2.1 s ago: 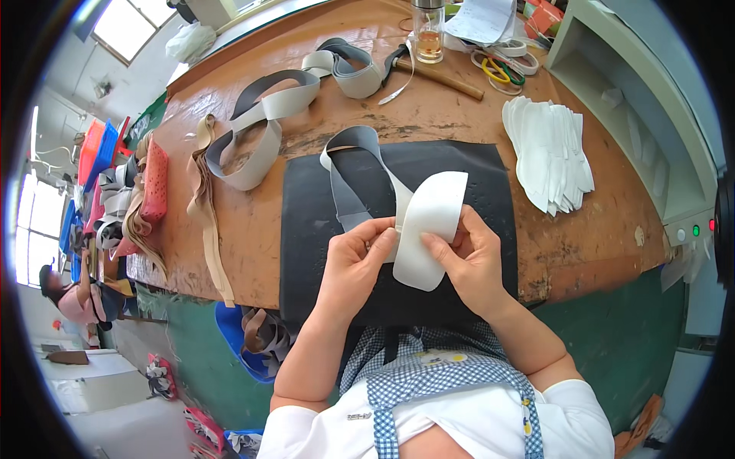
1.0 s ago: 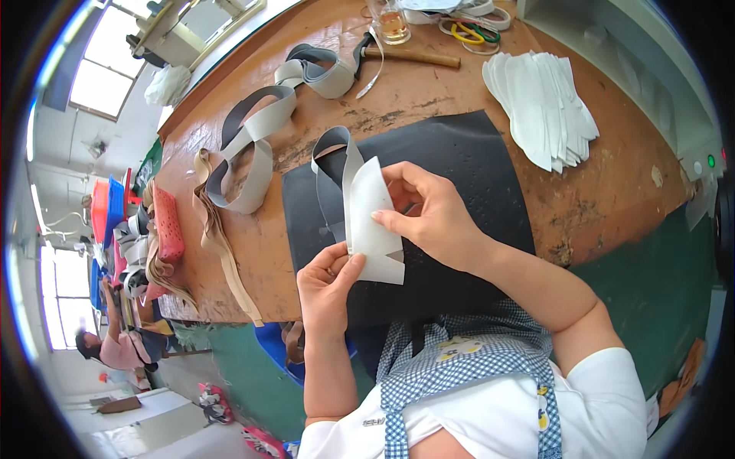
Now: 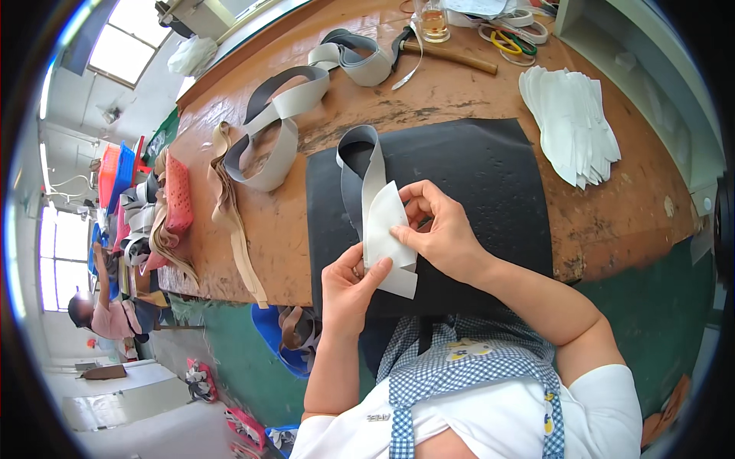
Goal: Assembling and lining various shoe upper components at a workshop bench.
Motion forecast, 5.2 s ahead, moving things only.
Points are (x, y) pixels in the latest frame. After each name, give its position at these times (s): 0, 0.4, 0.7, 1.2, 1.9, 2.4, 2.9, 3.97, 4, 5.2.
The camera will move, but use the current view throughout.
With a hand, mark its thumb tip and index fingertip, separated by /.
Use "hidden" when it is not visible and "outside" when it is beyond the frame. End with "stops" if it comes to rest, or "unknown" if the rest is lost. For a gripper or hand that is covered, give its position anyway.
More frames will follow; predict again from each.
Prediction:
grey-blue shoe upper loop: (367, 189) (377, 187) (369, 195) (386, 161) (422, 174) (412, 187) (414, 187) (395, 176) (398, 171) (358, 189)
white heel reinforcement piece: (387, 227) (394, 241) (378, 242) (379, 200) (417, 233) (404, 239) (413, 242) (382, 202) (384, 196) (351, 220)
left hand: (389, 259)/(384, 239) (392, 276)/(386, 256) (355, 272)/(352, 248) (385, 233)/(365, 232) (415, 263)/(415, 259) (417, 237)/(404, 219) (426, 241)/(403, 214) (337, 178)/(366, 173) (334, 172)/(366, 167) (331, 224)/(340, 205)
right hand: (397, 229)/(399, 201) (396, 214)/(402, 186) (447, 172)/(465, 140) (403, 239)/(399, 215) (407, 215)/(401, 229) (422, 270)/(417, 247) (428, 281)/(419, 257) (402, 192)/(433, 216) (400, 186)/(431, 211) (359, 223)/(379, 222)

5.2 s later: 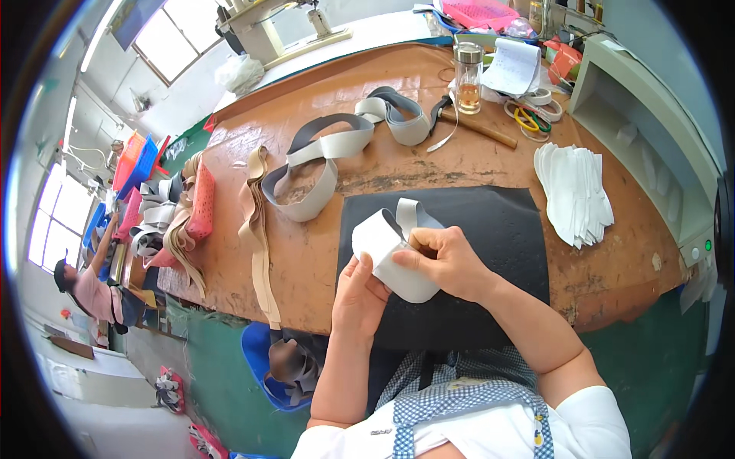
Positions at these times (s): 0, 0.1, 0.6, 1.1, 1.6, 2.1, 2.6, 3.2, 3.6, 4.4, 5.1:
grey-blue shoe upper loop: (399, 229) (396, 236) (400, 231) (397, 241) (374, 277) (414, 296) (411, 216) (416, 246) (417, 213) (432, 241) (412, 243)
white heel reinforcement piece: (388, 255) (388, 263) (386, 264) (386, 263) (355, 251) (389, 256) (424, 253) (455, 251) hidden hidden hidden
left hand: (372, 255)/(379, 241) (372, 256)/(377, 245) (361, 252)/(366, 243) (340, 239)/(350, 235) (331, 296)/(359, 253) (344, 292)/(346, 259) (388, 273)/(405, 241) (408, 335)/(436, 315) (407, 308)/(421, 288) (410, 216)/(396, 193) (259, 207)/(251, 214)
right hand: (397, 257)/(411, 260) (398, 269)/(416, 274) (395, 252)/(404, 265) (404, 261)/(407, 270) (490, 197)/(462, 217) (491, 296)/(474, 291) (429, 156)/(417, 158) (430, 190)/(433, 188) (408, 121)/(400, 141) (528, 258)/(525, 255) (463, 271)/(457, 268)

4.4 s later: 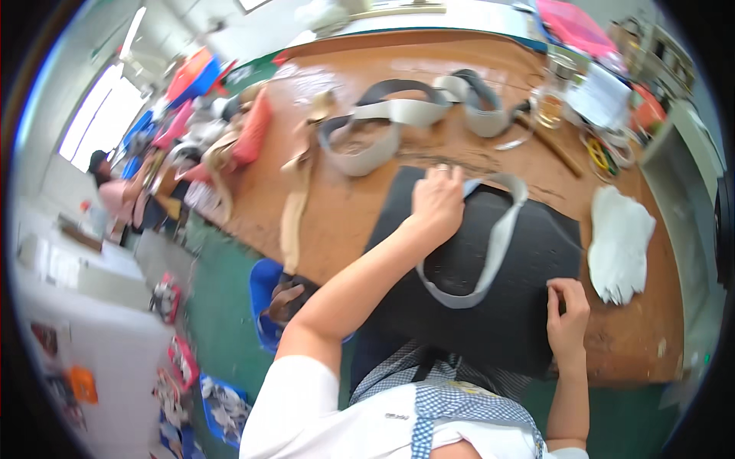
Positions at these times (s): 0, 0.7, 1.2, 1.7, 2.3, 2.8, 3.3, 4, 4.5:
grey-blue shoe upper loop: (473, 239) (453, 234) stops
beige lining strip: hidden (314, 160) (301, 168) (311, 156) (349, 242) (373, 151) (547, 101) (599, 201) (535, 241)
beige lining strip: hidden (313, 166) (300, 174) (310, 163) (351, 247) (314, 200) (304, 170) (292, 172) (292, 172)
left hand: (459, 206)/(453, 179) (312, 150)/(302, 155) (307, 172)/(293, 161) (320, 147)/(310, 141) (351, 225)/(351, 227) (279, 151)/(283, 150) (285, 139)/(269, 137) (560, 201)/(561, 193) (495, 250)/(505, 219)
right hand: (556, 290)/(554, 287) (494, 279)/(490, 275) (435, 281)/(427, 276) (381, 211)/(371, 224) (354, 213)/(347, 227) (381, 124)/(370, 116) (583, 58)/(579, 47) (637, 181)/(627, 173) (545, 262)/(533, 262)

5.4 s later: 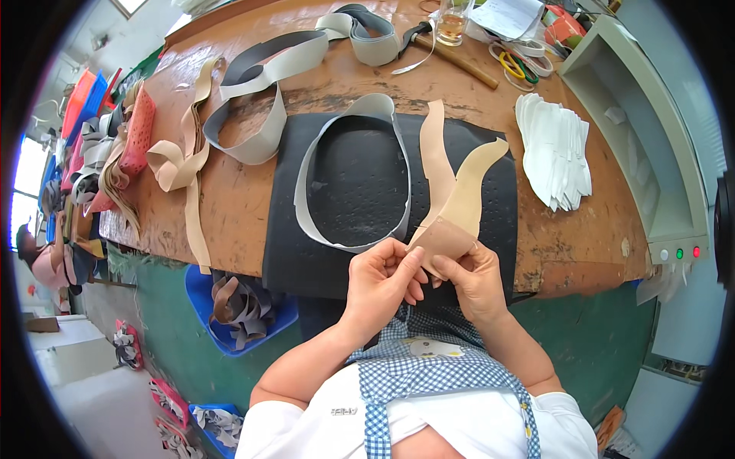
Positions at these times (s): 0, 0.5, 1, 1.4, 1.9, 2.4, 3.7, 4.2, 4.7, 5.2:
grey-blue shoe upper loop: (354, 174) (354, 174) (363, 176) (395, 201) (396, 207) (397, 208) (398, 204) (377, 135) (391, 179) (385, 197)
beige lining strip: (448, 212) (532, 282) (400, 239) (373, 216) (384, 244) (383, 246) (381, 265) (365, 96) (362, 156) (344, 176)
left hand: (419, 251)/(420, 263) (356, 253)/(352, 206) (360, 245)/(364, 233) (359, 256)/(358, 239) (377, 250)/(369, 236) (375, 251)/(373, 226) (360, 261)/(359, 251) (324, 199)/(322, 168) (346, 239)/(353, 200) (352, 239)/(347, 230)
right hand: (437, 258)/(435, 239) (489, 295)/(474, 262) (397, 213)/(390, 204) (401, 232)/(382, 216) (410, 243)/(394, 222) (409, 242)/(394, 222) (387, 225)/(387, 200) (411, 113)/(395, 89) (390, 187)/(390, 171) (390, 194)/(388, 179)

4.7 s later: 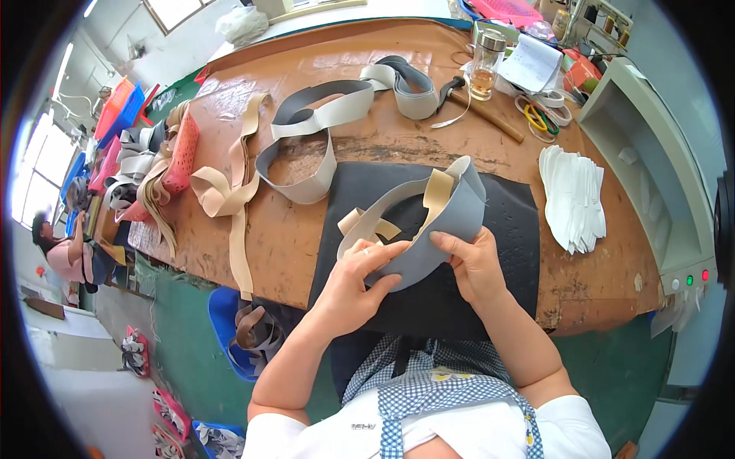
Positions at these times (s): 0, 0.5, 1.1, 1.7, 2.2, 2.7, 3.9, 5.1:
grey-blue shoe upper loop: (434, 229) (428, 245) (416, 253) (410, 257) (399, 273) (407, 260) (401, 261) (394, 279)
beige lining strip: (413, 209) (396, 225) (372, 228) (364, 221) (378, 245) (339, 241) stops
left hand: (395, 281)/(403, 247) (399, 281)/(395, 273) (407, 280)/(404, 272) (417, 274)/(413, 263) (394, 235)/(401, 245) (413, 275)/(408, 267) (408, 263)/(404, 262) (397, 277)/(396, 275)
right hand: (436, 237)/(436, 223) (436, 244)/(434, 230) (429, 247)/(426, 227) (430, 237)/(422, 224) (423, 255)/(411, 240) (417, 249)/(410, 235) (413, 245)/(407, 234) (408, 259)/(404, 235)

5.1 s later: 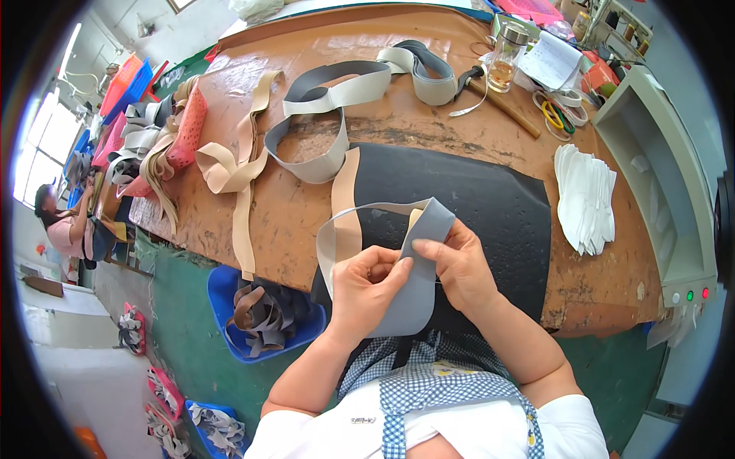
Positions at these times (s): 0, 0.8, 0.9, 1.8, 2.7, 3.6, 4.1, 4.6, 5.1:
grey-blue shoe upper loop: (404, 264) (403, 272) (406, 268) (402, 268) (408, 233) (454, 226) (460, 229) (418, 230) (393, 237)
beige lining strip: (347, 220) (348, 223) (349, 225) (353, 226) (359, 232) (487, 208) (485, 214) (444, 209) (424, 213)
left hand: (408, 262)/(406, 260) (404, 262)/(401, 259) (407, 268)/(403, 264) (407, 261)/(409, 260) (417, 280)/(413, 277) (433, 266)/(421, 247) (429, 267)/(440, 254) (417, 265)/(421, 246) (400, 270)/(410, 258)
right hand: (420, 245)/(417, 220) (419, 246)/(420, 225) (434, 227)/(435, 213) (425, 238)/(436, 232) (422, 164)/(437, 143) (469, 286)/(481, 256) (472, 294)/(475, 284) (446, 292)/(453, 281) (429, 300)/(443, 287)

